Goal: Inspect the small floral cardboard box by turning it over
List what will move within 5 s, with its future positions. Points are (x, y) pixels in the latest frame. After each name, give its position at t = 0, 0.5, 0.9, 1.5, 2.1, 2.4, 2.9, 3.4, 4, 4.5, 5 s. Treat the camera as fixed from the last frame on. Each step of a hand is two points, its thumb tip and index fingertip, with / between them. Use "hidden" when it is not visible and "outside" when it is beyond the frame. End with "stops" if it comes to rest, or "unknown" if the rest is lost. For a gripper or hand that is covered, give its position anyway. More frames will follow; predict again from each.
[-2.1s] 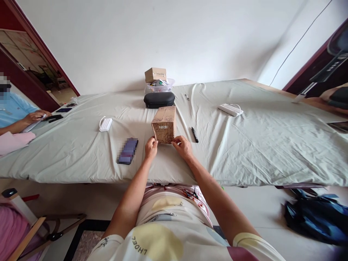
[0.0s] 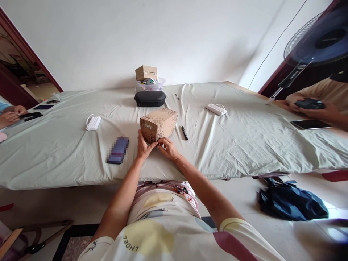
right hand: (158, 146)/(157, 144) (157, 147)/(157, 144) (161, 141)/(162, 140) (182, 129)/(180, 130) (176, 131)/(178, 128) (173, 132)/(176, 130) (169, 141)/(173, 135) (171, 141)/(173, 138) (174, 143)/(173, 137) stops

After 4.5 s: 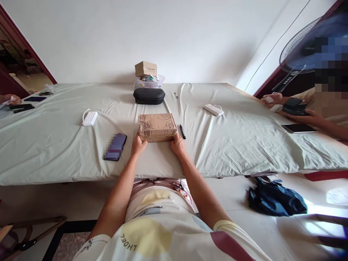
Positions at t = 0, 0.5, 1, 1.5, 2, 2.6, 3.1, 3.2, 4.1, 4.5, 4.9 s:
left hand: (144, 141)/(142, 131) (144, 141)/(142, 131) (144, 141)/(143, 131) (144, 141)/(142, 132) (143, 138)/(140, 129) (140, 133)/(138, 130) (142, 137)/(140, 132) (142, 137)/(140, 132) (142, 138)/(140, 133) (140, 137)/(139, 133) (138, 132)/(136, 128)
right hand: (172, 141)/(171, 135) (172, 141)/(171, 136) (173, 142)/(172, 137) (173, 142)/(173, 139) (172, 138)/(174, 130) (170, 136)/(172, 130) (169, 140)/(170, 135) (169, 140)/(170, 135) (169, 140)/(170, 136) (171, 140)/(171, 134) (174, 134)/(177, 129)

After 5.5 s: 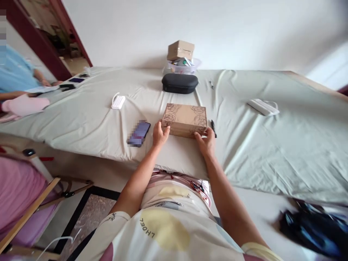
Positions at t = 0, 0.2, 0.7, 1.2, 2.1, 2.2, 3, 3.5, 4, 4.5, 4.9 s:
left hand: (168, 125)/(163, 121) (168, 126)/(162, 124) (167, 128)/(162, 124) (167, 129)/(162, 125) (168, 127)/(164, 124) (168, 127)/(164, 124) (166, 126)/(162, 124) (168, 129)/(162, 119) (171, 131)/(159, 119) (180, 138)/(175, 122) (184, 141)/(182, 126)
right hand: (194, 132)/(202, 127) (192, 133)/(200, 128) (192, 134)/(199, 128) (192, 135)/(200, 129) (194, 134)/(200, 131) (194, 134)/(200, 130) (199, 132)/(203, 127) (212, 125)/(211, 121) unknown

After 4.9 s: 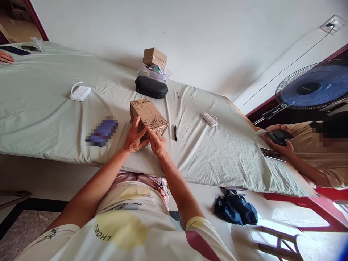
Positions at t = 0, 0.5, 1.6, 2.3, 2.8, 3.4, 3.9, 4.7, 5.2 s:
left hand: (149, 140)/(148, 126) (147, 137)/(145, 124) (138, 128)/(137, 128) (135, 125)/(133, 126) (146, 134)/(134, 127) (144, 132)/(132, 125) (143, 130)/(128, 121) (149, 136)/(143, 122) (144, 133)/(146, 125)
right hand: (149, 136)/(146, 129) (162, 130)/(164, 123) (166, 129)/(167, 125) (155, 134)/(157, 133) (147, 137)/(156, 137) (151, 137)/(154, 139) (147, 140)/(150, 141) (146, 140)/(146, 142) (146, 139)/(144, 130)

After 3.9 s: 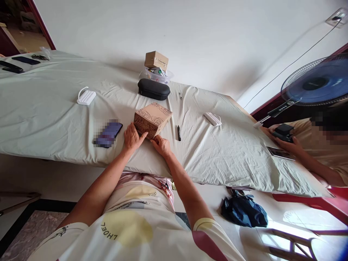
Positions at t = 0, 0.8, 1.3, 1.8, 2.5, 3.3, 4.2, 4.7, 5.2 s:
left hand: (147, 131)/(132, 123) (153, 137)/(147, 124) (148, 134)/(149, 126) (139, 129)/(141, 123) (138, 129)/(137, 123) (150, 134)/(131, 121) (139, 128)/(134, 123) (137, 131)/(137, 129) (143, 134)/(137, 130)
right hand: (151, 141)/(153, 142) (150, 141)/(150, 143) (150, 140)/(148, 131) (168, 132)/(172, 124) (168, 135)/(168, 132) (154, 133)/(171, 127) (176, 132)/(177, 130) (170, 133)/(171, 133) (165, 136)/(169, 136)

